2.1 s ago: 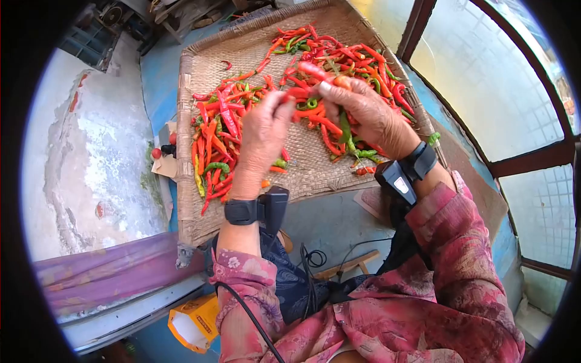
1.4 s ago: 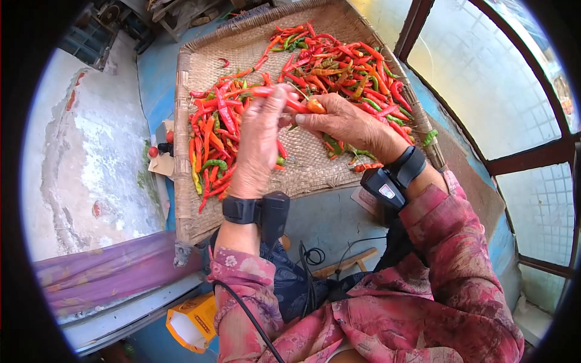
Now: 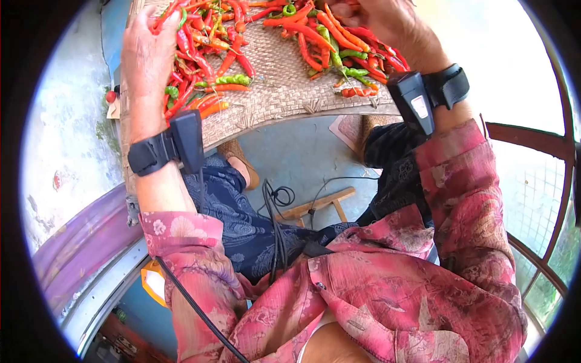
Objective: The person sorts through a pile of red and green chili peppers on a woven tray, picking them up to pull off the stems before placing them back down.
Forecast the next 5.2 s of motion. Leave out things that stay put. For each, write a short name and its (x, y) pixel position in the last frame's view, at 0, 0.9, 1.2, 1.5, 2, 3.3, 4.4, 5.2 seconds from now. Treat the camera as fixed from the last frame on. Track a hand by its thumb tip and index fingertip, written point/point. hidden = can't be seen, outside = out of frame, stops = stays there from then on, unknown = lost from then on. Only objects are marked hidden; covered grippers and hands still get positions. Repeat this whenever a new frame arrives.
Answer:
red chili pepper: hidden hidden (299, 24) outside (156, 21) hidden hidden hidden
thick red chili pepper: hidden hidden hidden hidden (331, 18) outside outside (170, 20)
left hand: (176, 9)/(158, 7) (150, 29)/(133, 21) (192, 4)/outside (298, 2)/(302, 10) (158, 30)/(146, 27) (168, 4)/outside outside (183, 20)/(171, 24)
right hand: outside (313, 23)/(323, 23) (319, 28)/(328, 27) (303, 17)/(306, 12) (330, 35)/(348, 20) outside outside (346, 46)/(337, 30)

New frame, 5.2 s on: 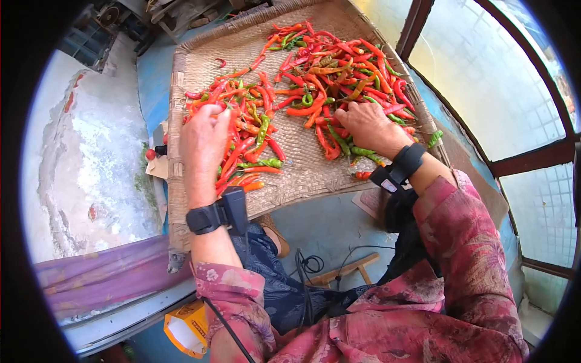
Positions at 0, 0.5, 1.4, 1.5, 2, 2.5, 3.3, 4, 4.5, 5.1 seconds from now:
handful of red and green chilies: (343, 116) (353, 87) (337, 94) (329, 92) (335, 95) (330, 95) (326, 104) (322, 98) hidden hidden
green chili pepper: hidden (336, 65) (328, 62) (317, 70) (337, 54) (325, 65) hidden hidden hidden hidden
red chili pepper: hidden hidden hidden hidden hidden hidden (324, 110) (316, 105) (222, 108) hidden
left hand: (227, 112)/(217, 112) (316, 104)/(318, 103) (242, 88)/(232, 81) (309, 106)/(302, 104) (292, 102)/(283, 98) (256, 101)/(246, 100) (291, 124)/(292, 114) (223, 122)/(212, 117) (229, 126)/(222, 128) (241, 126)/(234, 124)
right hand: (356, 129)/(347, 115) (344, 86)/(332, 84) (322, 77)/(323, 82) (315, 86)/(318, 92) (331, 67)/(325, 75) (321, 81)/(323, 91) (326, 77)/(311, 83) (319, 75)/(316, 92) (312, 120)/(324, 100) (316, 120)/(314, 106)

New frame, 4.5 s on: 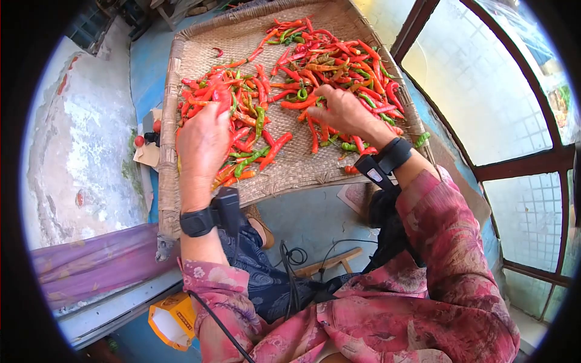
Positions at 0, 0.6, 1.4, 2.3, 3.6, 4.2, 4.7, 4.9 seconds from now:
bunch of red and orange chilies: hidden (312, 103) (335, 102) (353, 86) (318, 96) (333, 84) (325, 87) (315, 92)
green chili pepper: hidden hidden hidden hidden (293, 94) (232, 94) hidden hidden
orange chili pepper: hidden hidden hidden hidden hidden (302, 91) (287, 103) (289, 102)
left hand: (228, 114)/(220, 115) (240, 114)/(232, 112) (297, 90)/(300, 88) (260, 77)/(277, 97) (283, 99)/(279, 95) (217, 94)/(221, 92) (255, 102)/(250, 103) (291, 107)/(290, 105)
right hand: (307, 114)/(320, 96) (310, 114)/(309, 101) (322, 103)/(314, 94) (346, 77)/(349, 80) (300, 101)/(296, 101) (321, 80)/(322, 89) (310, 88)/(307, 90) (301, 95)/(300, 95)

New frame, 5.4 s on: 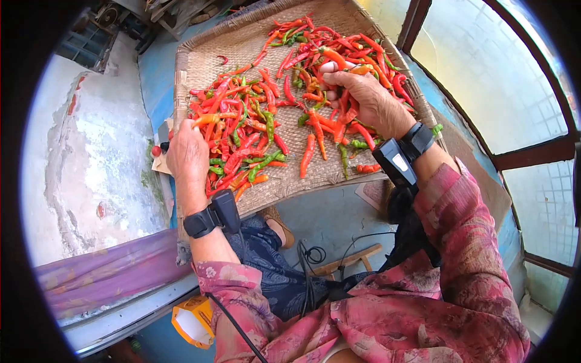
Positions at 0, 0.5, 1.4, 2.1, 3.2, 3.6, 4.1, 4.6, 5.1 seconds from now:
bunch of red and orange chilies: (343, 77) (327, 82) (319, 84) (338, 76) (321, 94) (339, 84) (325, 90) (329, 121) (340, 99)
orange chili pepper: (209, 119) (204, 140) hidden hidden hidden hidden hidden hidden hidden
red chili pepper: hidden hidden hidden (325, 58) (311, 94) (276, 97) hidden hidden hidden
left hand: (198, 128)/(194, 122) (314, 107)/(304, 101) (280, 88)/(293, 100) (215, 104)/(200, 103) (246, 98)/(235, 90) (256, 84)/(259, 82) (237, 99)/(221, 86) (233, 75)/(233, 74) (341, 115)/(337, 121)
right hand: (324, 73)/(324, 75) (309, 83)/(305, 71) (304, 102)/(291, 88) (320, 80)/(323, 88) (300, 111)/(312, 120) (307, 89)/(308, 99) (300, 99)/(305, 107) (303, 99)/(303, 103) (335, 66)/(326, 61)

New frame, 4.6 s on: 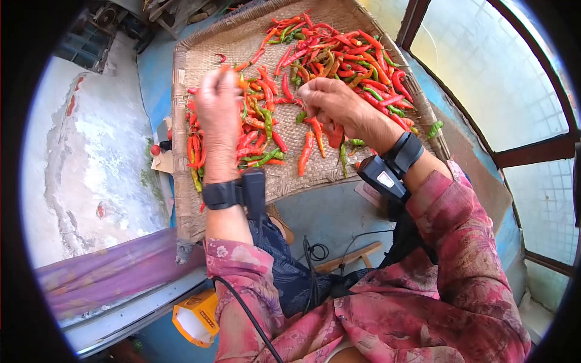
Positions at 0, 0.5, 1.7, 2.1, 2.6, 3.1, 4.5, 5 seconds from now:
bunch of red and orange chilies: (327, 118) (338, 96) hidden hidden hidden hidden hidden hidden
green chili pepper: hidden hidden (319, 86) (219, 78) hidden hidden hidden hidden
handful of red chilies: hidden hidden hidden hidden (281, 77) (314, 68) (326, 79) (248, 56)
left hand: (230, 73)/(231, 71) (339, 112)/(335, 118) (319, 105)/(308, 97) (262, 76)/(252, 72) (297, 90)/(280, 87) (321, 83)/(318, 81) (220, 81)/(205, 73) (242, 75)/(240, 77)
right hand: (300, 96)/(300, 100) (333, 62)/(324, 57) (332, 58)/(320, 60) (373, 32)/(359, 37) (377, 24)/(363, 28) (353, 39)/(345, 52) (332, 53)/(322, 56) (331, 49)/(323, 55)

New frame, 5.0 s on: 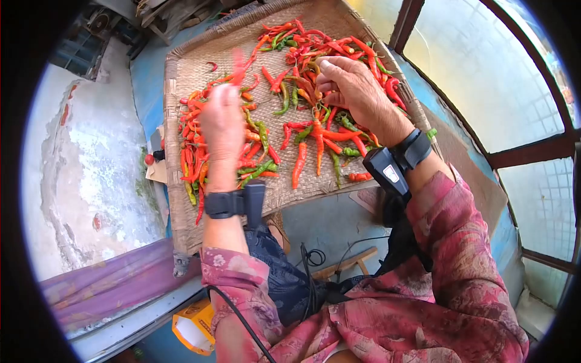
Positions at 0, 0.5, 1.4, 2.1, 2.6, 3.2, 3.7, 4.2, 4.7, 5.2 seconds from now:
bunch of red, orange and green chilies: (318, 133) (322, 135) (333, 81) (346, 68) (297, 91) (311, 81) (317, 94) (318, 97) (317, 106) (315, 104)
long orange chili pepper: hidden hidden (350, 71) (364, 53) (291, 74) (309, 66) (224, 92) hidden hidden hidden
left hand: (233, 88)/(231, 90) (324, 146)/(308, 120) (328, 115)/(318, 99) (298, 106)/(297, 108) (284, 91)/(303, 104) (215, 95)/(228, 97) (211, 88)/(224, 84) (320, 111)/(313, 116) (304, 111)/(303, 114) (225, 96)/(233, 96)
right hand: (323, 60)/(315, 66) (325, 59)/(318, 72) (301, 93)/(300, 99) (321, 76)/(318, 80) (285, 116)/(306, 138) (295, 99)/(303, 110) (295, 108)/(307, 122) (307, 104)/(303, 84) (300, 93)/(297, 100) (307, 81)/(302, 101)

